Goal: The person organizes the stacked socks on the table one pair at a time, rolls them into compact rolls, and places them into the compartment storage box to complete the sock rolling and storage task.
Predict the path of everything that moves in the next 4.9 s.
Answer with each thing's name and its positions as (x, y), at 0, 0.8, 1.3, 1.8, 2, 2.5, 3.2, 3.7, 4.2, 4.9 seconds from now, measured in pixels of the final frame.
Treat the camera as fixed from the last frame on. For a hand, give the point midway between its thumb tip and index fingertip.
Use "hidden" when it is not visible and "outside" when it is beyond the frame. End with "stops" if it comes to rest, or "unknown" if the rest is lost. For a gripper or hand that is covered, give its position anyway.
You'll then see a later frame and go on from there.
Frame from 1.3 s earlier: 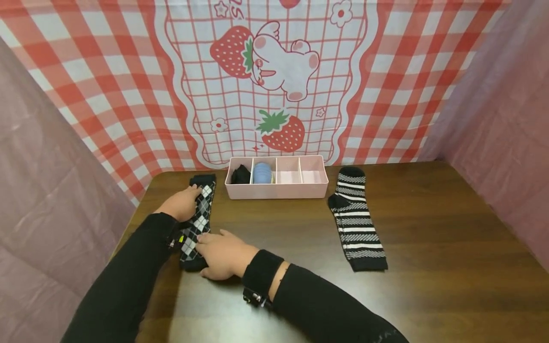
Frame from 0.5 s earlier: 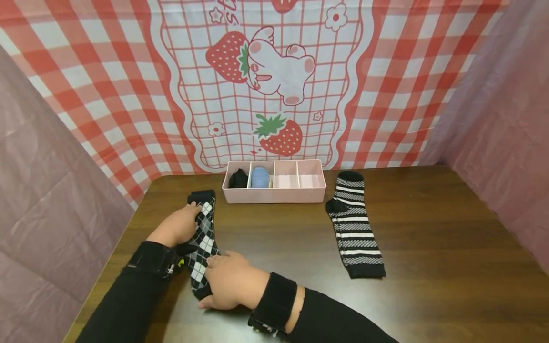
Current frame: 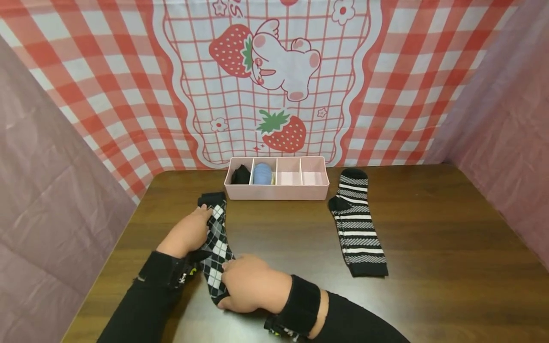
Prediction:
black and gray argyle sock pair: (216, 250) (241, 261) (247, 264) (255, 266) (255, 266) (258, 267) (266, 267) (266, 268) (268, 270) (264, 267)
left hand: (216, 216) (236, 227) (246, 229) (252, 229) (253, 229) (258, 228) (265, 229) (266, 229) (271, 235) (276, 311)
right hand: (228, 292) (257, 307) (269, 311) (274, 313) (275, 313) (277, 313) (283, 315) (283, 314) (282, 314) (281, 319)

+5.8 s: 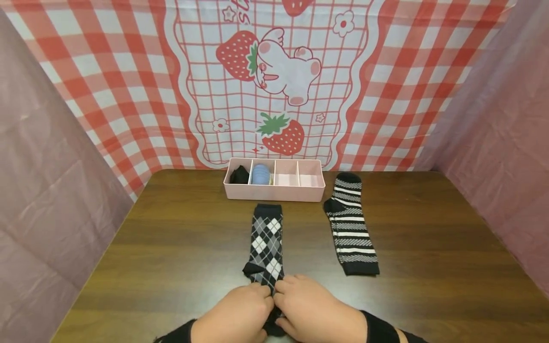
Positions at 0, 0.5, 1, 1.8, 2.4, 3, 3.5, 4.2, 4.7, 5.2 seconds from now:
left hand: (270, 321) (273, 314) (276, 311) (271, 294) (277, 309) (280, 306) (281, 304) (280, 304) (278, 299) (272, 299)
right hand: (282, 316) (288, 321) (288, 314) (283, 302) (286, 304) (288, 302) (286, 301) (287, 300) (284, 307) (285, 314)

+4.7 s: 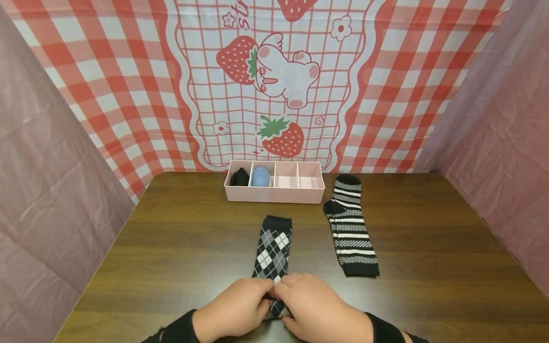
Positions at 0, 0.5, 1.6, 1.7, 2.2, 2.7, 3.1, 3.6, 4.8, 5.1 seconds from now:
left hand: (278, 300) (272, 300) (279, 305) (281, 310) (278, 313) (276, 303) (275, 294) (269, 289) (278, 296) (279, 292)
right hand: (284, 308) (285, 314) (282, 304) (282, 302) (285, 296) (285, 294) (282, 295) (279, 298) (286, 293) (287, 291)

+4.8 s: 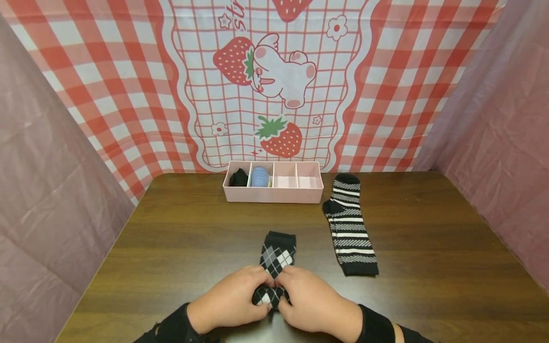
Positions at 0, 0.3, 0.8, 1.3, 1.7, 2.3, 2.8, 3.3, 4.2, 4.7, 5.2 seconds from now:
black and gray argyle sock pair: (275, 272) (274, 272) (274, 272) (272, 272) (273, 273) (275, 273) (276, 275) (276, 276) (274, 284) stops
left hand: (276, 296) (278, 292) (276, 290) (275, 287) (276, 285) (277, 283) (277, 283) (280, 290) (278, 292) (276, 285) (277, 283)

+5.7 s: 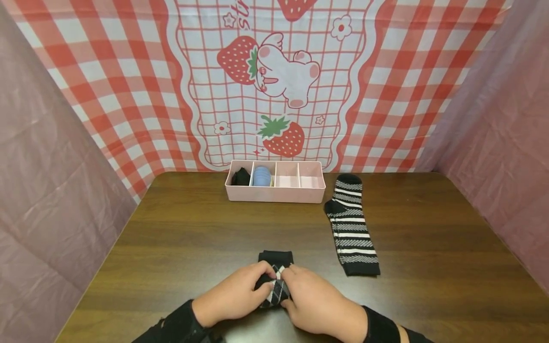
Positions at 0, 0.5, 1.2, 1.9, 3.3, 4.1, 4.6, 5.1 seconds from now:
right hand: (286, 293) (287, 298) (286, 289) (285, 291) (283, 296) (282, 293) (281, 291) (282, 281)

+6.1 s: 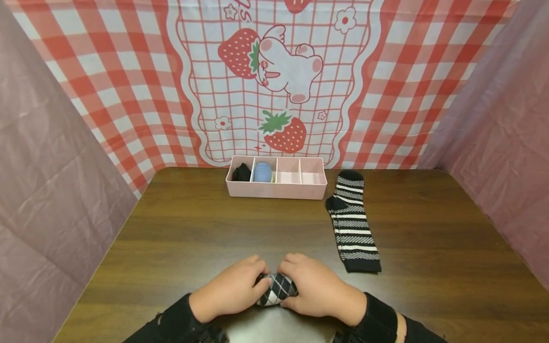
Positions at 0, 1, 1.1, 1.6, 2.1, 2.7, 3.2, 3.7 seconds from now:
black and gray argyle sock pair: (276, 289) (277, 283) (277, 283) (281, 281) (287, 272) stops
left hand: (277, 279) (272, 275) (271, 276) (276, 288) (287, 287) (290, 288) (274, 273) (251, 215)
right hand: (285, 290) (287, 277) (291, 283) (288, 277) (292, 269) stops

